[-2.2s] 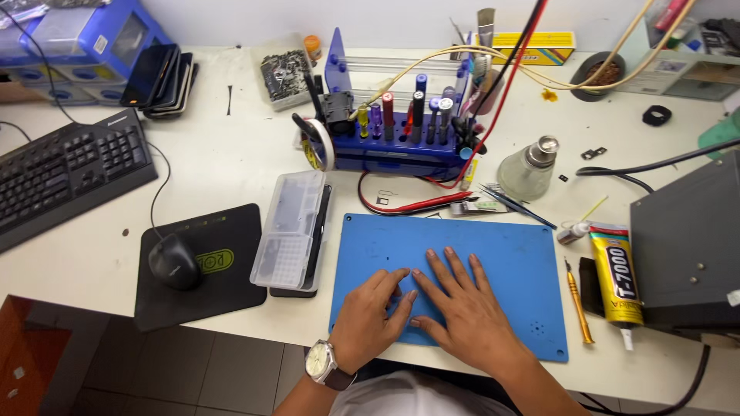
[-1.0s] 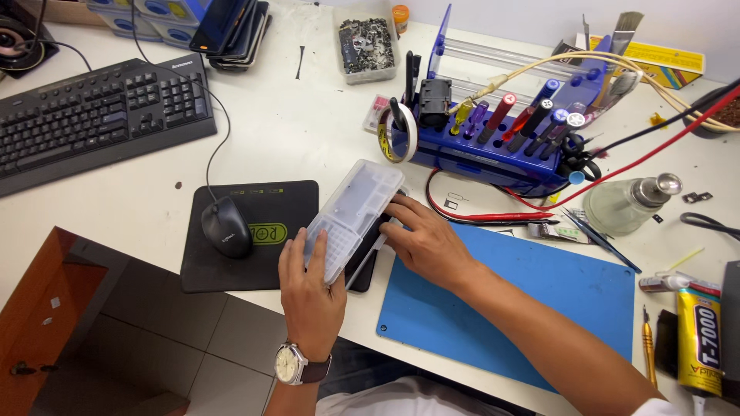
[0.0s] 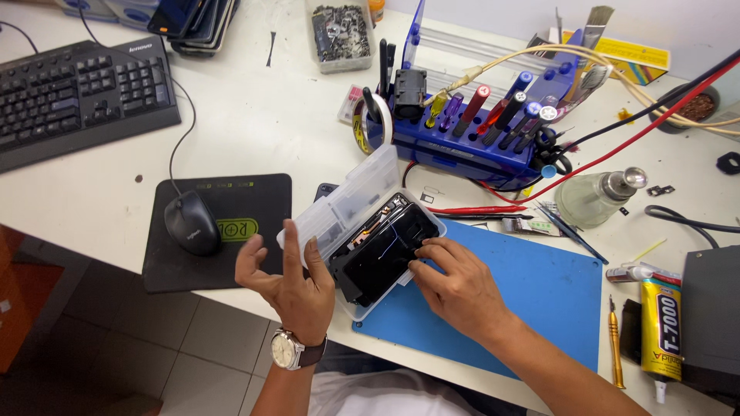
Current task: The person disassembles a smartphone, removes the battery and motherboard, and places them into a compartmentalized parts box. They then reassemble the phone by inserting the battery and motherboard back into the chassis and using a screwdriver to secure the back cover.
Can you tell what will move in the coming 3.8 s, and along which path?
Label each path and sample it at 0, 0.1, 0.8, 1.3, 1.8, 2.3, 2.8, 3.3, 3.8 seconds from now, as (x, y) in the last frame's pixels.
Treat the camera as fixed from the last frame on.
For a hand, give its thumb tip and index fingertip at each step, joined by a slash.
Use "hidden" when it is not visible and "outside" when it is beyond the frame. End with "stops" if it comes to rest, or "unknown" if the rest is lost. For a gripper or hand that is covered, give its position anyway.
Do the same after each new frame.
clear plastic compartment box: (370, 237) (367, 239) (354, 223) (346, 223) (344, 219) (344, 218) (346, 216) (353, 218) (357, 214)
phone screen and black back cover: (384, 253) (384, 253) (384, 253) (368, 247) (365, 250) (372, 257) (402, 232) (504, 258) (503, 255)
left hand: (308, 243)/(290, 223) (303, 245)/(297, 231) (377, 284)/(312, 239) (373, 284)/(300, 244) (375, 284)/(297, 247) (375, 283)/(303, 244) (375, 285)/(347, 239) (376, 283)/(351, 243) (378, 282)/(354, 240)
right hand: (413, 267)/(414, 269) (416, 269)/(413, 268) (405, 270)/(405, 262) (397, 254)/(400, 235) (395, 259)/(372, 218) (402, 253)/(404, 247) (434, 234)/(437, 224) (532, 272)/(531, 263) (522, 281)/(509, 267)

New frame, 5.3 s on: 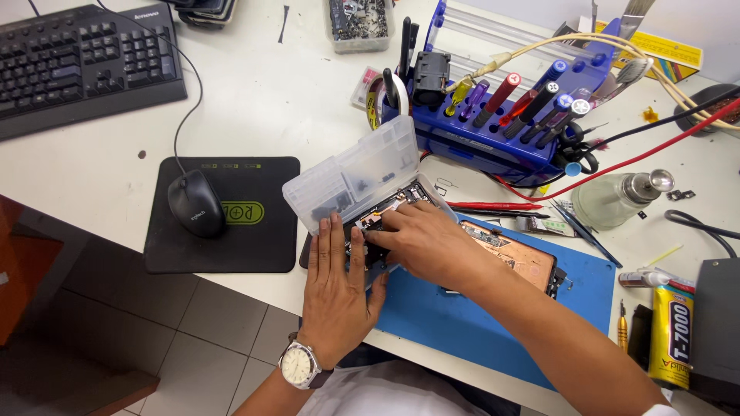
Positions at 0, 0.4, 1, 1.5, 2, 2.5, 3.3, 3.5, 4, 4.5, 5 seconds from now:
black phone chassis frame: (387, 215) (393, 221) (456, 238) (505, 265) (497, 268) stops
green phone motherboard: (390, 248) (390, 248) (390, 248) (390, 248) (383, 240) (383, 233) (488, 265) (480, 270) stops
left hand: (385, 273)/(358, 226) (380, 272)/(340, 237) (385, 273)/(347, 231) (384, 272)/(349, 229) (384, 271)/(355, 231) (384, 272)/(360, 229) (385, 275)/(369, 231) (386, 273)/(370, 230) stops
right hand: (391, 258)/(369, 237) (403, 240)/(388, 235) (465, 256)/(452, 244) (495, 290)/(489, 266) (407, 245)/(411, 237) (406, 241)/(404, 238) (489, 259)/(489, 249) (450, 229)/(447, 235) (436, 232)/(429, 224) (448, 211)/(444, 210) (439, 217)/(440, 204)

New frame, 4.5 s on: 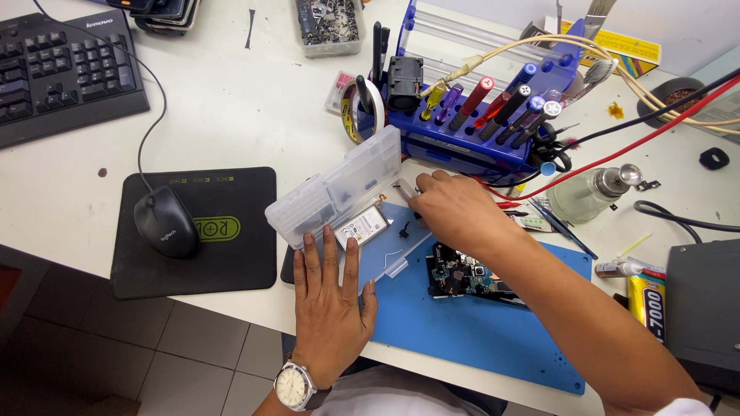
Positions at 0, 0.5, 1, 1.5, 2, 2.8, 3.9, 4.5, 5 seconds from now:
small black camera module: (417, 215) (421, 212) (472, 243) hidden hidden hidden hidden hidden hidden
small black flex connector: (405, 231) (405, 231) (405, 231) (405, 231) (412, 230) (428, 219) (470, 232) (471, 226) hidden
right hand: (429, 214)/(425, 213) (421, 221)/(421, 208) (475, 253)/(469, 241) (427, 233)/(431, 228) (412, 236)/(419, 233) (429, 223)/(434, 227) (471, 240)/(467, 238) (477, 239)/(469, 229) (415, 207)/(416, 200)

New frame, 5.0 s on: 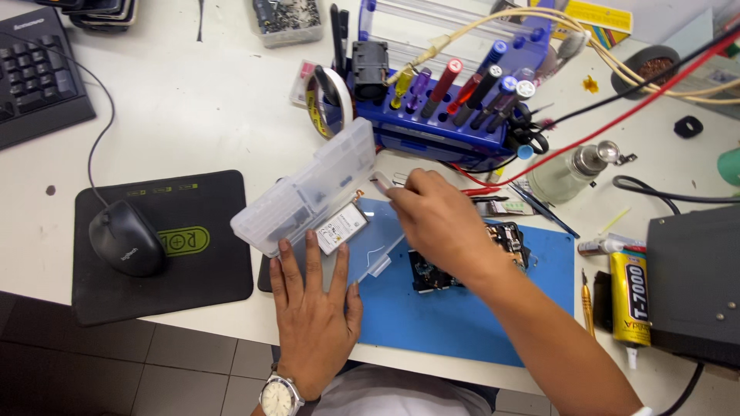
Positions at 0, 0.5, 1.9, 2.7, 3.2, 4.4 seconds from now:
white-labelled phone battery: (341, 228) (341, 228) (341, 228) (341, 228) (332, 232) (422, 208)
left hand: (356, 286)/(345, 243) (352, 286)/(343, 243) (353, 287)/(343, 244) (352, 287)/(333, 245) (352, 285)/(303, 253) (355, 288)/(334, 257)
right hand: (394, 203)/(393, 195) (386, 193)/(379, 185) (418, 223)/(409, 207) (464, 226)/(454, 220) (357, 240)/(338, 228) (440, 217)/(440, 209)

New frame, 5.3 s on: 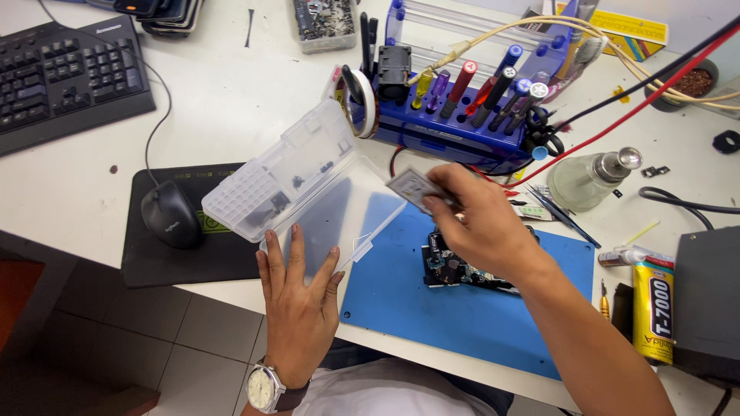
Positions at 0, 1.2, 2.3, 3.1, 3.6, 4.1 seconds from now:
clear plastic compartment box: (305, 196) (351, 217) (370, 210) (351, 212) (346, 215) (348, 221)
white-labelled phone battery: (419, 191) (472, 248) hidden (438, 246) stops
thin white antenna cable: (357, 240) (357, 240) (350, 272) (462, 229) (438, 236) hidden
left hand: (338, 275)/(340, 248) (359, 293)/(364, 272) (360, 287)/(370, 273) (349, 286)/(355, 272) (344, 286)/(351, 271) (344, 289)/(349, 272)
right hand: (430, 201)/(426, 189) (494, 237)/(483, 231) (381, 273)/(377, 274) (485, 235)/(475, 231) (456, 241)/(452, 237) (426, 201)/(420, 180)

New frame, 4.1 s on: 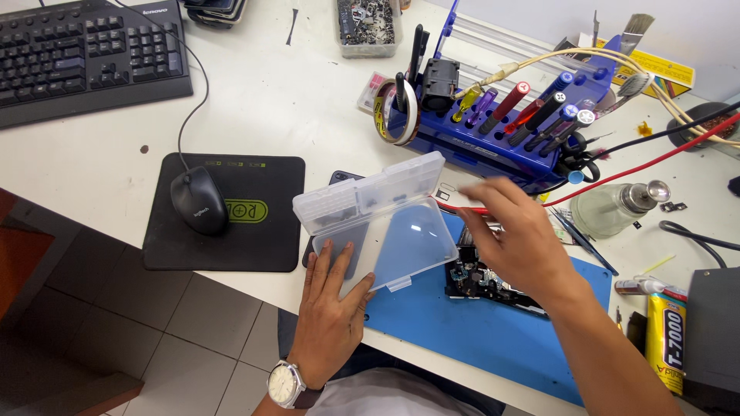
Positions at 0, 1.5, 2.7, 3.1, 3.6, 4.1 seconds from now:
clear plastic compartment box: (377, 224) (364, 233) (391, 221) (394, 230) (385, 232) (379, 230)
left hand: (367, 291)/(374, 275) (359, 273)/(342, 231) (355, 250)/(311, 211) (355, 255)/(315, 214) (373, 265)/(312, 218) (367, 262)/(295, 217)
right hand: (463, 212)/(459, 191) (388, 277)/(405, 235) (428, 254)/(469, 190) (420, 281)/(423, 216) (411, 288)/(416, 223) (410, 280)/(409, 226)

